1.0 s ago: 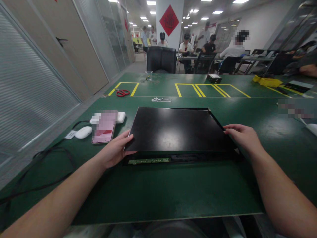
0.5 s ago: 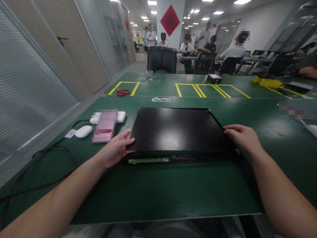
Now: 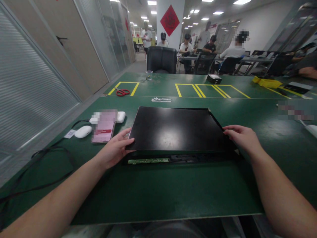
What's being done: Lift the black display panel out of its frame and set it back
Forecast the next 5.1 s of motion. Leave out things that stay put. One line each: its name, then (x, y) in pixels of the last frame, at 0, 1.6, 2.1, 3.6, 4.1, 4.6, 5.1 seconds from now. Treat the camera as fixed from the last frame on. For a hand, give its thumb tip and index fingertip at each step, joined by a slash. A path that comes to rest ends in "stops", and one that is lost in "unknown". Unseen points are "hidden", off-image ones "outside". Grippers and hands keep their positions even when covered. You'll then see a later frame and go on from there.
left hand: (135, 141)/(137, 128) (138, 143)/(137, 131) (139, 146)/(137, 135) (139, 146)/(137, 136) (140, 148)/(136, 139) (135, 142)/(132, 129) (136, 156)/(137, 132)

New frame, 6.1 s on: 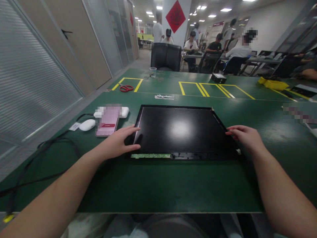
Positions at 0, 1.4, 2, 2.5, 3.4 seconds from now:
black display panel: (181, 128) (179, 126) (179, 125) (180, 125) (191, 117)
left hand: (141, 147)/(140, 130) (135, 134)/(133, 123) (137, 133)/(142, 128) (142, 134)/(142, 125) (135, 130)/(138, 119)
right hand: (230, 131)/(227, 130) (225, 134)/(225, 133) (225, 134)/(225, 133) (225, 134)/(225, 132) (250, 120)/(238, 122)

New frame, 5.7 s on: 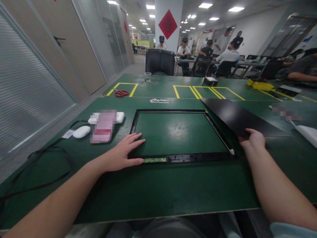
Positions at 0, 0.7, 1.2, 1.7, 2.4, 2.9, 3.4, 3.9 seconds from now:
black display panel: (238, 118) (235, 117) (230, 116) (224, 115) (212, 114) (219, 114) (191, 119) (167, 123)
right hand: (243, 131)/(249, 128) (239, 128)/(242, 126) unknown

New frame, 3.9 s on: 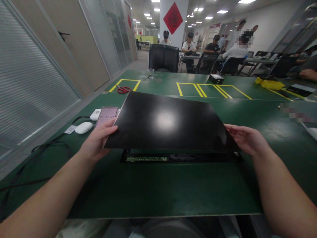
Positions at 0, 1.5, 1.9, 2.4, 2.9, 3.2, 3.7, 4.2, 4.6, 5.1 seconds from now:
black display panel: (169, 122) (176, 128) stops
left hand: (123, 127)/(129, 116) (139, 138)/(141, 127) (138, 136)/(138, 124) (138, 134)/(140, 124) (132, 130)/(137, 121) (134, 138)/(139, 123) (134, 138)/(139, 125) (134, 140)/(138, 127) (134, 136)/(137, 125) (136, 138)/(138, 125)

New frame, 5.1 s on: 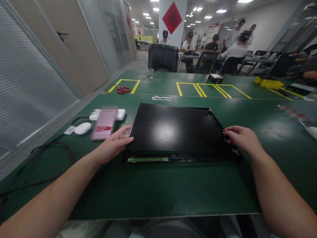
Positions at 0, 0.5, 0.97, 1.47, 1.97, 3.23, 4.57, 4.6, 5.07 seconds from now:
left hand: (135, 138)/(138, 125) (135, 139)/(138, 126) (135, 139)/(138, 126) (137, 140)/(139, 126) (135, 138)/(138, 127) (139, 142)/(137, 132) stops

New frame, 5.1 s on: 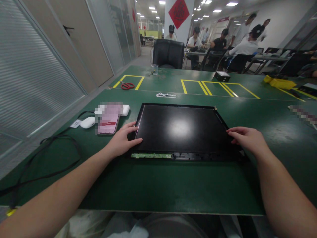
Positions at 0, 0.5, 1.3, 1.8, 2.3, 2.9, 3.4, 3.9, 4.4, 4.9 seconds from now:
left hand: (143, 138)/(141, 130) (144, 139)/(140, 130) (142, 140)/(140, 130) (141, 137)/(139, 127) (140, 138)/(133, 120) (140, 138)/(137, 121) (138, 130)/(136, 116) (137, 130)/(137, 119) (143, 137)/(139, 121) (143, 137)/(143, 122)

